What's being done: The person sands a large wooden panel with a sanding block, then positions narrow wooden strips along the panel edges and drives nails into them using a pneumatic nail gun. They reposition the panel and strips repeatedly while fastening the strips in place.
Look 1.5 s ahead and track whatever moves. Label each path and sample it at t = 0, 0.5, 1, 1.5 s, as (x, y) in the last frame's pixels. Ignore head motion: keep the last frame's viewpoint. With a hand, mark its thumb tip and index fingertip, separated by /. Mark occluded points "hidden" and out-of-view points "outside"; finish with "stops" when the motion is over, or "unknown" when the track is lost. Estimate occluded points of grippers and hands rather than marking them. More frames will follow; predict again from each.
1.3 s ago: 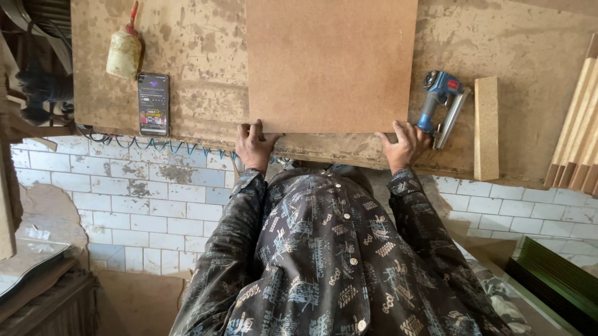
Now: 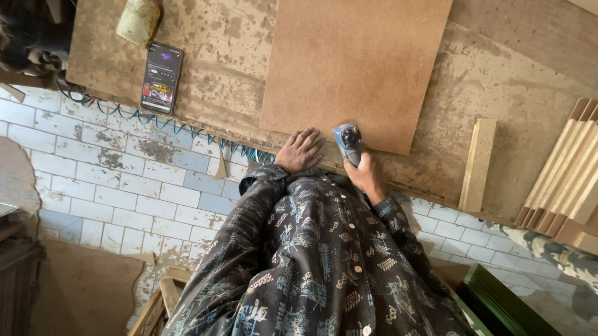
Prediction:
large brown wooden panel: (350, 67) (350, 67) (350, 57) (311, 57)
blue pneumatic nail gun: (349, 144) (373, 150) (449, 124) (444, 128)
left hand: (320, 156)/(322, 138) (320, 156)/(323, 138) (269, 86)/(250, 74) (264, 132)/(266, 143)
right hand: (346, 159)/(356, 160) (368, 164)/(376, 163) (424, 135)/(449, 126) (392, 142)/(414, 125)

